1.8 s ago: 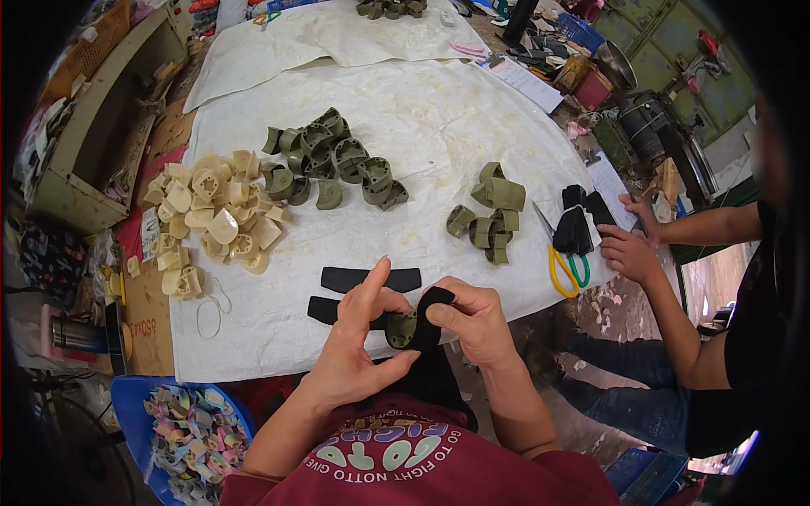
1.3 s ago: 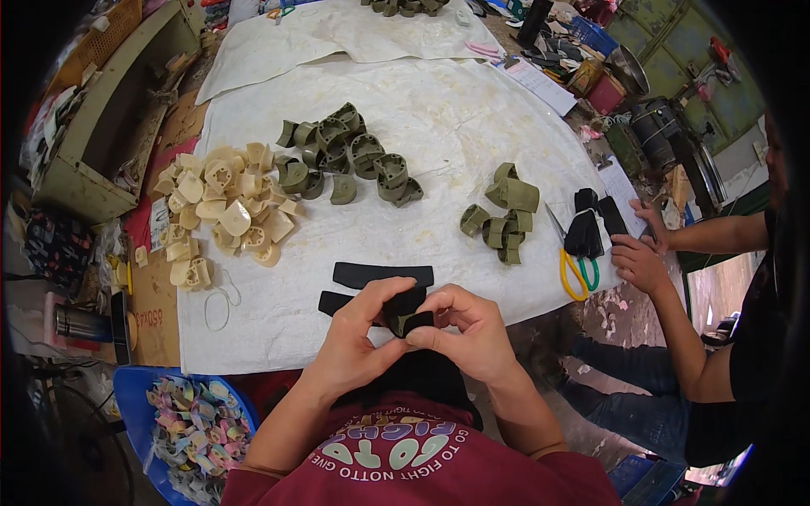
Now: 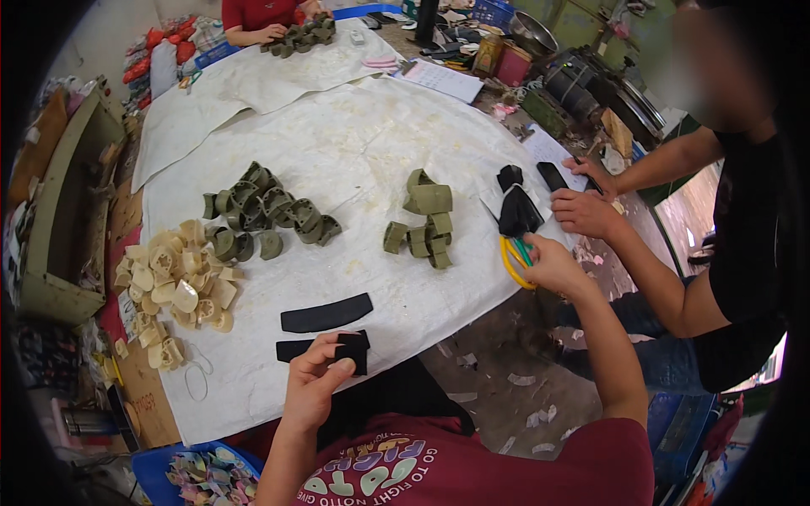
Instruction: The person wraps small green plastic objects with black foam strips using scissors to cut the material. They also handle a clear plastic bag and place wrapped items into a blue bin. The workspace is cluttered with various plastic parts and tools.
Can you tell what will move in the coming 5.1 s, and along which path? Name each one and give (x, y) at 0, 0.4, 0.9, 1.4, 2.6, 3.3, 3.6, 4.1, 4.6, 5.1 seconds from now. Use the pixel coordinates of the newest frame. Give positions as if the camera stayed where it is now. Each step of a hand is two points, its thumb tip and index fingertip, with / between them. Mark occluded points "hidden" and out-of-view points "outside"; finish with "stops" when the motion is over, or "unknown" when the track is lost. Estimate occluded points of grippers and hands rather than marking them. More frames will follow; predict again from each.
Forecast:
scissors with green and yellow handles: (511, 247) (499, 315) (455, 384) (451, 386) (425, 294) stops
green plastic heel piece: (347, 355) (368, 359) (378, 365) (387, 367) (381, 360) (371, 355) (368, 356) (368, 362) (360, 350) (352, 330)
black foam strip: (353, 350) (373, 353) (385, 356) (394, 360) (380, 348) (371, 351) (370, 351) (369, 358) (361, 348) (347, 314)
left hand: (351, 364)/(356, 355) (370, 358)/(376, 363) (382, 369)/(385, 376) (395, 377)/(400, 379) (388, 382)/(375, 331) (379, 376)/(368, 334) (372, 379)/(361, 332) (356, 374)/(354, 338) (347, 350)/(354, 325) (355, 349)/(331, 310)
right hand: (533, 270)/(526, 244) (502, 351)/(496, 306) (473, 425)/(458, 367) (468, 427)/(459, 372) (403, 378)/(402, 359) (376, 369)/(389, 357) (381, 374)/(393, 363) (372, 372)/(362, 344) (365, 359)/(358, 323) (352, 327)/(337, 308)

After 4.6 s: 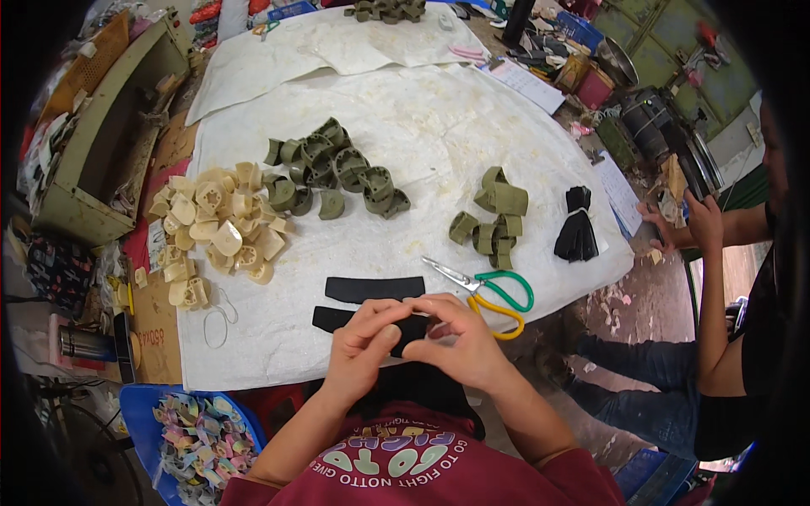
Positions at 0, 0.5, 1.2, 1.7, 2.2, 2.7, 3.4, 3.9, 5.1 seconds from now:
green plastic heel piece: (408, 333) (405, 311) (399, 306) (385, 313) (369, 304) (380, 300) (392, 305) (389, 319) (346, 311)
black foam strip: (409, 331) (404, 294) (399, 301) (388, 308) (372, 302) (382, 297) (386, 311) (392, 332) (351, 301)
left hand: (395, 331)/(408, 306) (400, 331)/(388, 286) (406, 333)/(384, 266) (404, 337)/(382, 277) (396, 324)/(374, 273) (391, 313)/(373, 264) (376, 329)/(365, 252) (373, 324)/(375, 262) (331, 289)/(342, 259)
right hand: (410, 343)/(411, 305) (407, 308)/(395, 285) (403, 295)/(385, 292) (407, 283)/(382, 283) (397, 295)/(380, 262) (402, 297)/(393, 266) (394, 323)/(388, 276) (370, 345)/(362, 298) (358, 306)/(347, 277)

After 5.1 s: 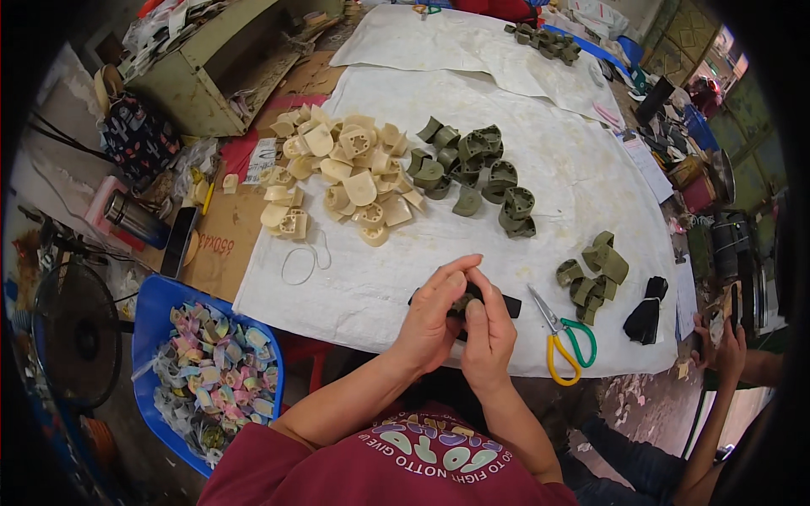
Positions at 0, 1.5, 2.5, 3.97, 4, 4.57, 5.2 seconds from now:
green plastic heel piece: (463, 304) (355, 263) stops
black foam strip: (468, 296) (354, 271) stops
green plastic heel piece: (570, 272) (570, 272) (570, 272) (570, 272) (570, 272) (569, 270) (492, 281)
black foam strip: hidden (464, 305) (484, 325) (569, 355) (580, 365) (613, 354) (555, 323)
black foam strip: hidden hidden hidden (457, 289) (453, 293) (454, 269) (454, 269)
left hand: (459, 278)/(472, 256) (458, 290)/(462, 279) (486, 309)/(497, 298) (432, 264)/(430, 267) (428, 264)/(426, 263) (560, 280)/(571, 252) (486, 286)/(491, 248)
right hand: (471, 303)/(470, 273) (484, 297)/(491, 290) (502, 307)/(494, 310) (591, 367)/(575, 338) (598, 368)/(581, 344) (605, 361)/(617, 330) (565, 328)/(567, 319)

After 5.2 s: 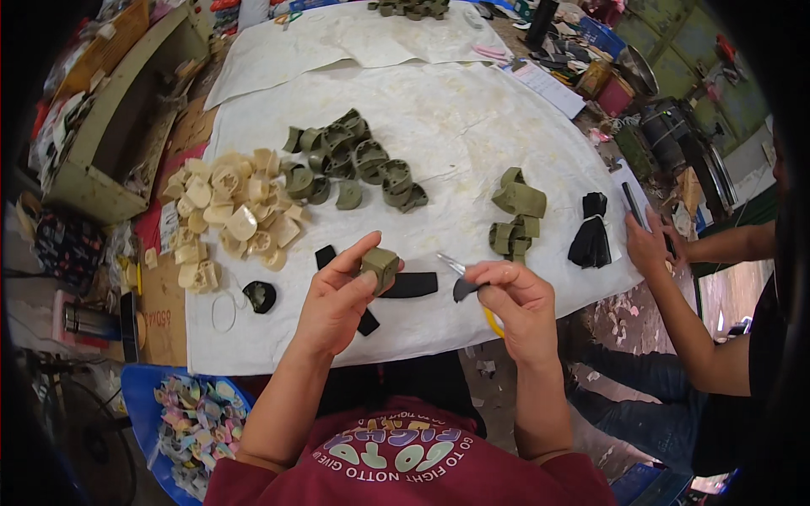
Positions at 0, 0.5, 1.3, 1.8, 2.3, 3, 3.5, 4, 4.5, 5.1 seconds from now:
green plastic heel piece: (378, 269) (365, 290) (372, 287) (375, 285) (384, 292) (421, 319) (416, 317) (409, 305) (419, 330) (403, 319)
black foam strip: (467, 288) (412, 313) (410, 306) (405, 305) (414, 286) (452, 290) (459, 289) (456, 298) (448, 318) (420, 319)
left hand: (377, 276)/(377, 234) (367, 291)/(370, 252) (340, 283)/(365, 246) (370, 295)/(363, 247) (400, 314)/(332, 234) (431, 346)/(393, 258) (427, 349)/(412, 292) (424, 332)/(407, 302) (428, 357)/(419, 314) (411, 339)/(417, 283)
right hand: (481, 291)/(480, 279) (421, 307)/(415, 293) (412, 300)/(411, 261) (411, 301)/(409, 266) (420, 339)/(406, 316) (451, 299)/(437, 291) (447, 299)/(442, 278) (432, 311)/(438, 290) (444, 308)/(437, 294) (420, 338)/(424, 322)

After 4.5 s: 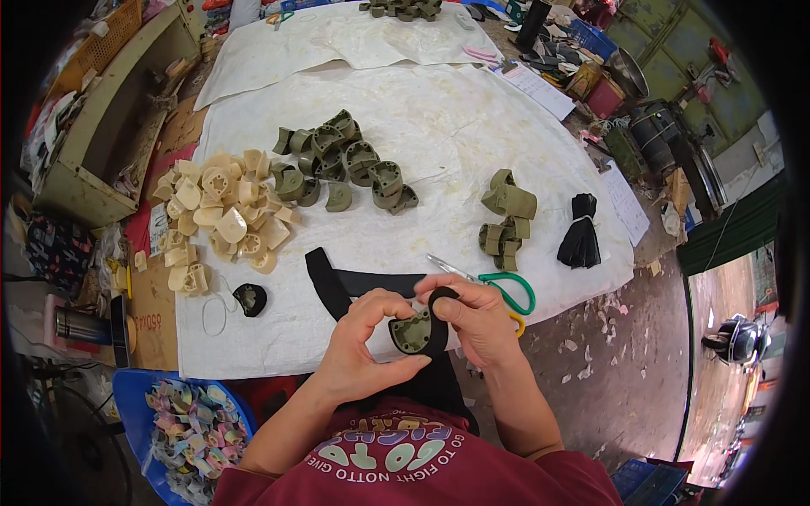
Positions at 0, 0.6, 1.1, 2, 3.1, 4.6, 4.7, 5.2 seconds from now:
green plastic heel piece: (411, 331) (395, 321) (397, 315) (390, 323) (392, 284) (354, 286) (356, 290) (376, 284)
black foam strip: (439, 319) (410, 321) (398, 312) (383, 321) (382, 283) (353, 285) (361, 289) (365, 297)
left hand: (420, 358)/(410, 315) (403, 341)/(407, 285) (400, 338)/(400, 289) (367, 316)/(378, 286) (388, 310)/(364, 247) (358, 295)/(337, 247) (354, 288)/(341, 250) (383, 312)/(353, 256)
right hand: (435, 309)/(427, 295) (412, 339)/(415, 323) (406, 333)/(416, 325) (393, 314)/(386, 284) (398, 278)/(377, 265) (362, 299)/(355, 261) (366, 303)/(358, 262) (385, 271)/(375, 254)

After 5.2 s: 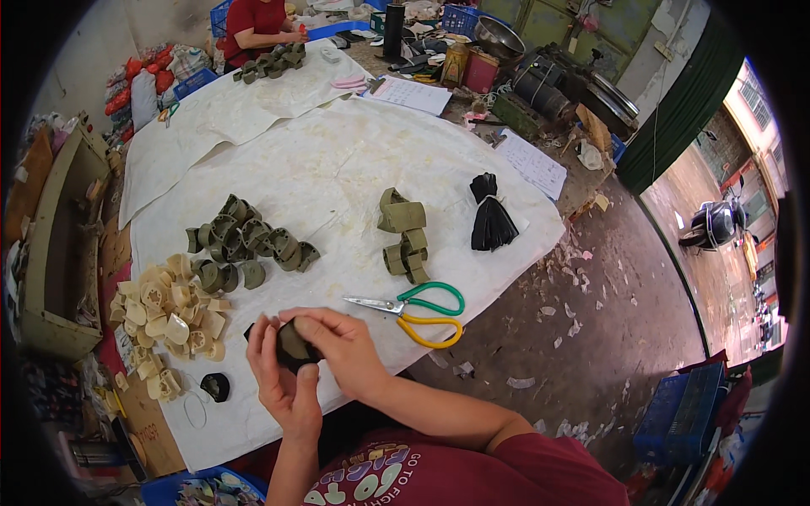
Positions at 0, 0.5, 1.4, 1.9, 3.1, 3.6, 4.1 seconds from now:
green plastic heel piece: (297, 343) (296, 366) (303, 365) (286, 365) (201, 402) stops
black foam strip: (291, 357) (306, 377) (302, 364) (286, 360) (208, 407) stops
black foam strip: (249, 333) (249, 333) (249, 333) (249, 333) (286, 358) (320, 344) (291, 344)
black foam strip: hidden hidden hidden hidden (288, 358) (322, 339) (352, 334)
left hand: (310, 364)/(267, 327) (261, 372)/(273, 316) (271, 344)/(270, 310) (268, 354)/(268, 330) (281, 357)/(281, 343) (323, 355)/(314, 330) (272, 336)/(275, 331)
right hand: (301, 329)/(288, 317) (304, 391)/(277, 341) (298, 343)/(280, 333) (300, 358)/(289, 335) (312, 358)/(309, 339) (329, 336)/(330, 341) (378, 338)/(363, 329)

